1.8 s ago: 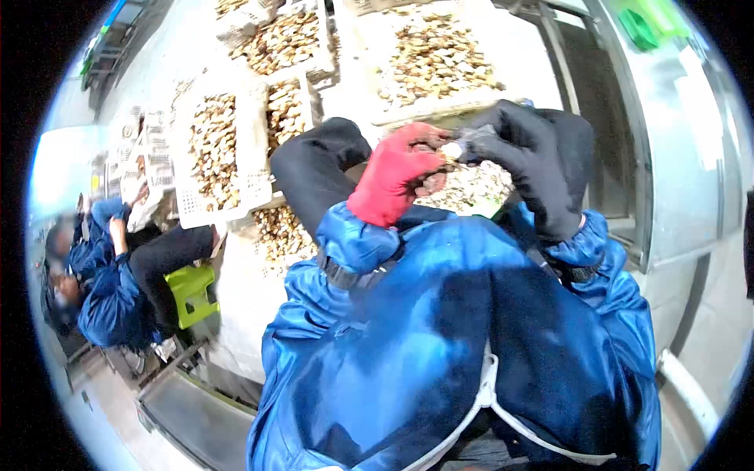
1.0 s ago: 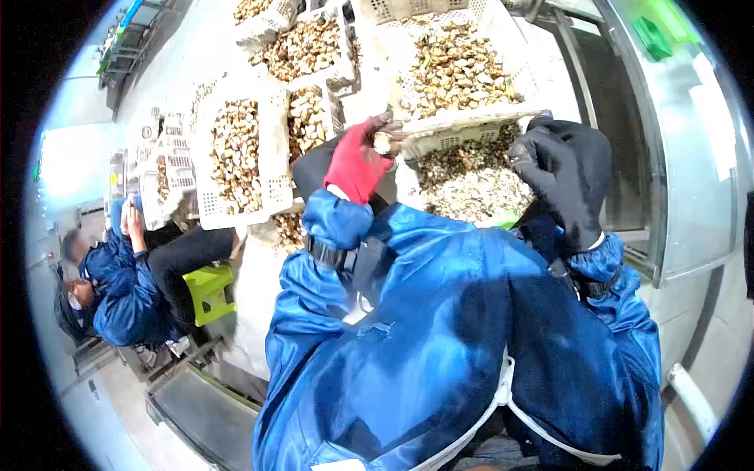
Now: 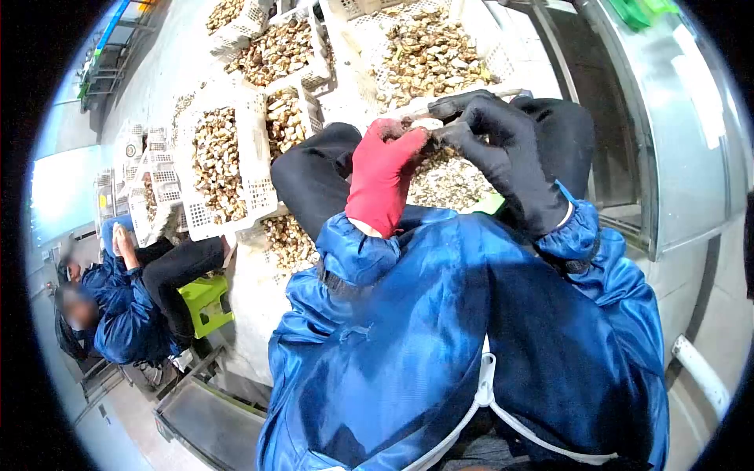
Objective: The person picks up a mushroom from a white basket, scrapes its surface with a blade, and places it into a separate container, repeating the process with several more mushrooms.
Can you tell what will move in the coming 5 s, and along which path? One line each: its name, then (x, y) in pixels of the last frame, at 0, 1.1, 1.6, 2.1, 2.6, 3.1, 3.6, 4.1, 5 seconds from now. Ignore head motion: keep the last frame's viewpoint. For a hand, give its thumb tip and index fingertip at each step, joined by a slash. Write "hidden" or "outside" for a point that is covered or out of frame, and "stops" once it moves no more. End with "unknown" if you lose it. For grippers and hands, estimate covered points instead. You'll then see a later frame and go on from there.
small metal blade: (451, 128) (463, 117) (474, 103) (494, 109) (560, 76) (579, 78) (577, 75) (567, 67) (455, 113)
handful of brown mushrooms: hidden hidden hidden hidden hidden (445, 83) (462, 90) (436, 48) (399, 147)
left hand: (416, 133)/(409, 127) (403, 136)/(428, 128) (405, 140)/(425, 131) (209, 149)/(225, 129) (392, 50)/(396, 48) (457, 65)/(442, 68) (470, 98)/(463, 85) (424, 29)/(442, 33) (383, 127)/(418, 122)
right hand: (452, 129)/(448, 119) (454, 127)/(463, 125) (475, 105)/(473, 97) (497, 111)/(495, 100) (562, 76)/(555, 71) (574, 73)/(576, 77) (575, 70)/(574, 75) (566, 61)/(563, 67) (452, 118)/(448, 105)

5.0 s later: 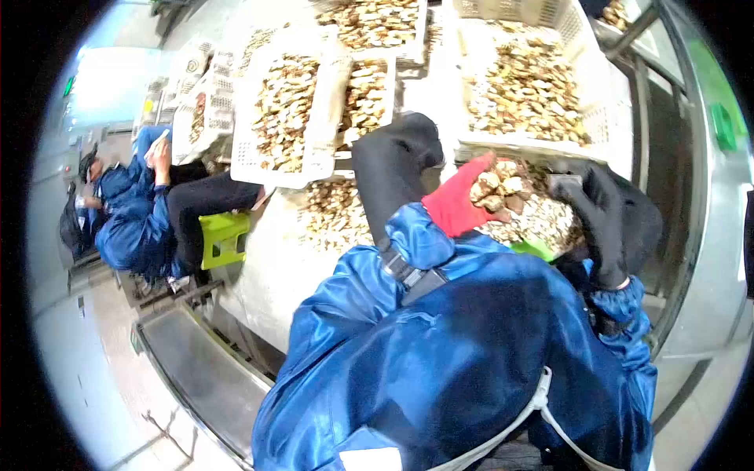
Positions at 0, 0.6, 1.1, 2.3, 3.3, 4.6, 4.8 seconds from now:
small metal blade: (565, 183) (531, 207) (564, 192) (548, 212) (562, 205) (555, 203) (545, 216)
handful of brown mushrooms: (497, 186) (498, 217) (498, 216) (504, 196) (505, 216) (494, 199) (497, 202)
plump white mushroom: hidden hidden (544, 182) (530, 193) (528, 215) (525, 204) (525, 203)
left hand: (488, 159)/(522, 168) (502, 245)/(503, 173) (505, 193)/(523, 201) (521, 211)/(520, 180) (514, 223)/(527, 197) (517, 217)/(518, 191) (517, 212)/(519, 190)
right hand: (562, 187)/(562, 170) (529, 207)/(528, 186) (566, 193)/(566, 171) (550, 218)/(555, 216) (561, 207)/(563, 206) (555, 208)/(554, 206) (540, 222)/(545, 213)

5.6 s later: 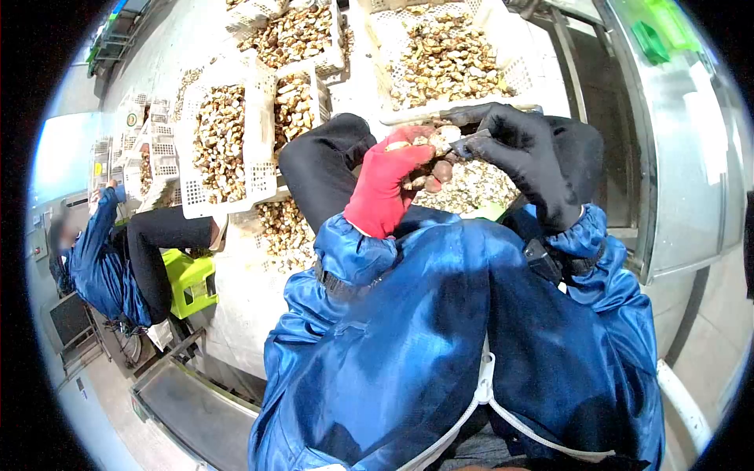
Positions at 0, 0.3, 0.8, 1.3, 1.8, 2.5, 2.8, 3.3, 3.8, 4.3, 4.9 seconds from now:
small metal blade: (471, 139) (462, 138) (467, 130) (474, 129) (469, 139) (495, 133) (468, 139) (458, 148) (467, 134) (449, 130) (458, 126)
handful of brown mushrooms: (411, 162) (406, 143) (409, 147) (404, 143) (402, 148) (399, 180) (328, 182) (249, 248) (379, 164) (399, 141) (406, 139)
plump white mushroom: (445, 137) (442, 134) (443, 137) (440, 138) (436, 147) (418, 139) (329, 138) hidden hidden hidden hidden
small tan mushroom: hidden hidden hidden hidden hidden hidden hidden hidden (389, 128) (424, 131) (431, 133)
left hand: (424, 147)/(437, 132) (433, 149)/(429, 128) (438, 158)/(430, 130) (432, 155)/(427, 128) (426, 161)/(424, 130) (399, 143)/(415, 141) (313, 153)/(328, 136) (228, 230)/(243, 221) (386, 134)/(401, 117) (429, 145)/(423, 118) (439, 148)/(430, 112)
right hand: (470, 142)/(475, 144) (462, 142)/(475, 141) (462, 135)/(473, 140) (476, 134)/(465, 122) (469, 143)/(463, 136) (491, 134)/(494, 129) (470, 142)/(473, 141) (454, 149)/(457, 145) (469, 133)/(463, 130) (450, 129)/(445, 121) (455, 128)/(457, 126)

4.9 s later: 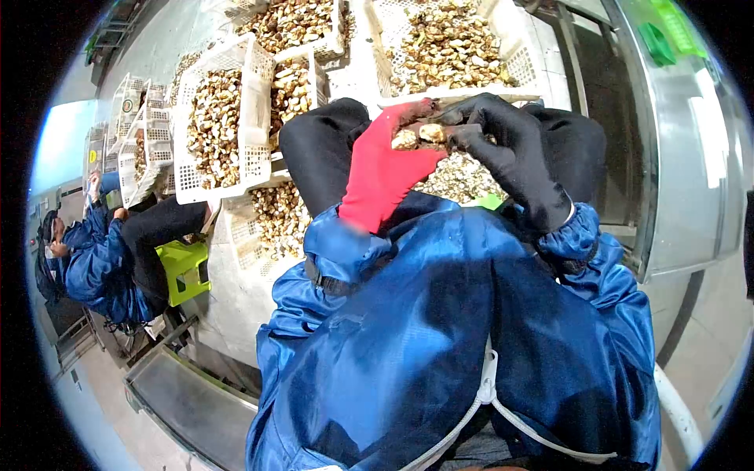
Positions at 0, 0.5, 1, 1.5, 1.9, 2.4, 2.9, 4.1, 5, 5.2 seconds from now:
small metal blade: (463, 130) (466, 131) (470, 135) (471, 131) (470, 134) (470, 125) (470, 125) (463, 137) (473, 124) (463, 146)
handful of brown mushrooms: (404, 139) (404, 140) (298, 161) (395, 162) (418, 157) (416, 174) (402, 151) (416, 190) (416, 158) (414, 159)
long-stemmed mushroom: hidden hidden hidden (406, 138) (425, 134) (435, 130) (438, 137) (443, 148) stops
left hand: (440, 150)/(432, 109) (437, 147)/(433, 126) (283, 130)/(300, 128) (392, 136)/(402, 112) (412, 128)/(417, 106) (426, 141)/(431, 121) (436, 152)/(426, 130) (431, 151)/(447, 144) (446, 170)/(439, 138) (448, 168)/(437, 135)
right hand: (460, 132)/(461, 128) (464, 138)/(473, 137) (469, 134)/(468, 128) (470, 133)/(466, 126) (469, 138)/(461, 124) (467, 125)/(459, 112) (466, 131)/(467, 127) (461, 143)/(464, 134) (471, 126)/(469, 126) (460, 146)/(458, 142)

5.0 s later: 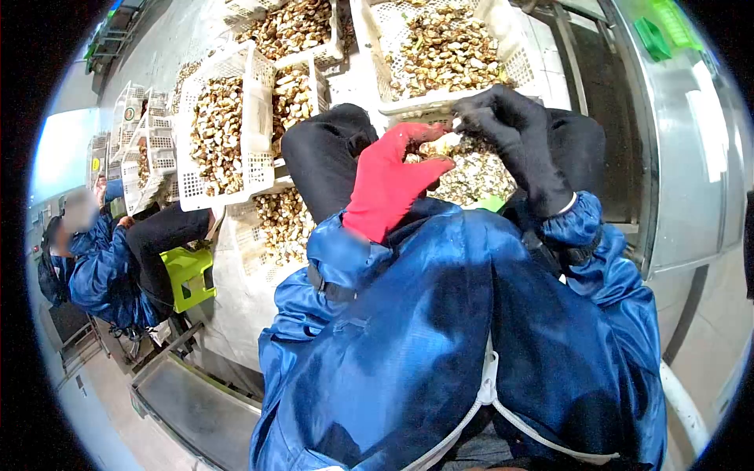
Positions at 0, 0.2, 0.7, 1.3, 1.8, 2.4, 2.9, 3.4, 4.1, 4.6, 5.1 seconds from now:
small metal blade: (470, 117) (461, 138) (460, 145) (460, 140) (479, 140) (465, 133) (449, 123) (442, 127) (453, 127) (466, 123) (459, 135)
handful of brown mushrooms: (415, 154) (413, 155) (422, 158) (406, 153) (395, 161) (381, 170) (385, 138) (385, 140) (394, 148) (403, 149) hidden
slender pale mushroom: hidden hidden hidden hidden hidden (395, 142) (413, 124) (419, 130) (421, 137) (431, 138) (434, 134)
left hand: (445, 165)/(437, 134) (446, 163)/(435, 130) (452, 157)/(432, 109) (440, 157)/(431, 139) (266, 236)/(262, 244) (377, 129)/(402, 115) (411, 134)/(403, 108) (407, 137)/(404, 118) (428, 150)/(402, 106) (434, 148)/(416, 105) (425, 143)/(424, 133)
right hand: (468, 119)/(466, 120) (458, 139)/(455, 136) (464, 139)/(461, 135) (455, 141)/(456, 136) (475, 148)/(477, 145) (463, 134)/(456, 129) (448, 128)/(446, 121) (442, 129)/(442, 125) (450, 130)/(448, 124) (461, 125)/(468, 126) (459, 139)/(457, 131)

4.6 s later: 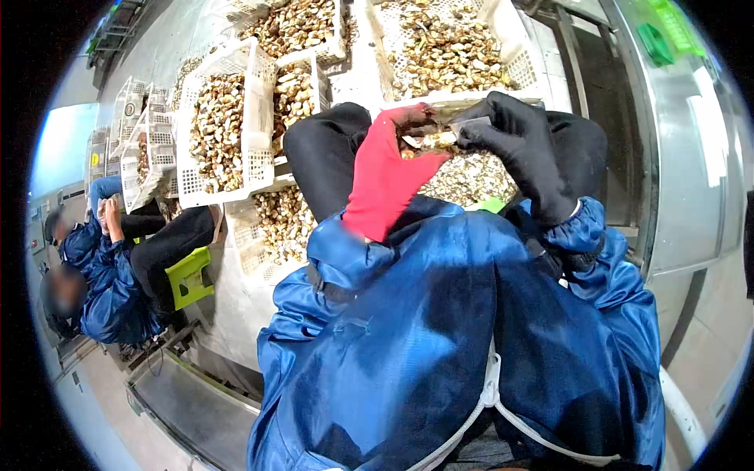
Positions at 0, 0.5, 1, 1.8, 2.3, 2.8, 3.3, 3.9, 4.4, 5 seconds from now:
small metal blade: (470, 126) (464, 139) (461, 138) (474, 125) (484, 117) (487, 143) (478, 133) (456, 136) stops
slender pale mushroom: (436, 140) (438, 136) (437, 141) (442, 144) (433, 144) (321, 182) hidden hidden hidden hidden
small brownish mushroom: hidden hidden hidden hidden hidden hidden (312, 164) (425, 129) (431, 138) (431, 147)
left hand: (438, 150)/(421, 107) (430, 145)/(428, 135) (444, 152)/(433, 127) (433, 151)/(429, 137) (428, 154)/(426, 133) (303, 176)/(315, 167) (324, 180)/(319, 154) (422, 147)/(415, 116) (434, 151)/(423, 122) (436, 161)/(431, 126)
right hand: (466, 129)/(472, 129) (464, 143)/(462, 135) (460, 142)/(468, 137) (473, 128)/(471, 125) (480, 115)/(479, 115) (487, 144)/(486, 137) (473, 132)/(474, 133) (455, 142)/(459, 138) stops

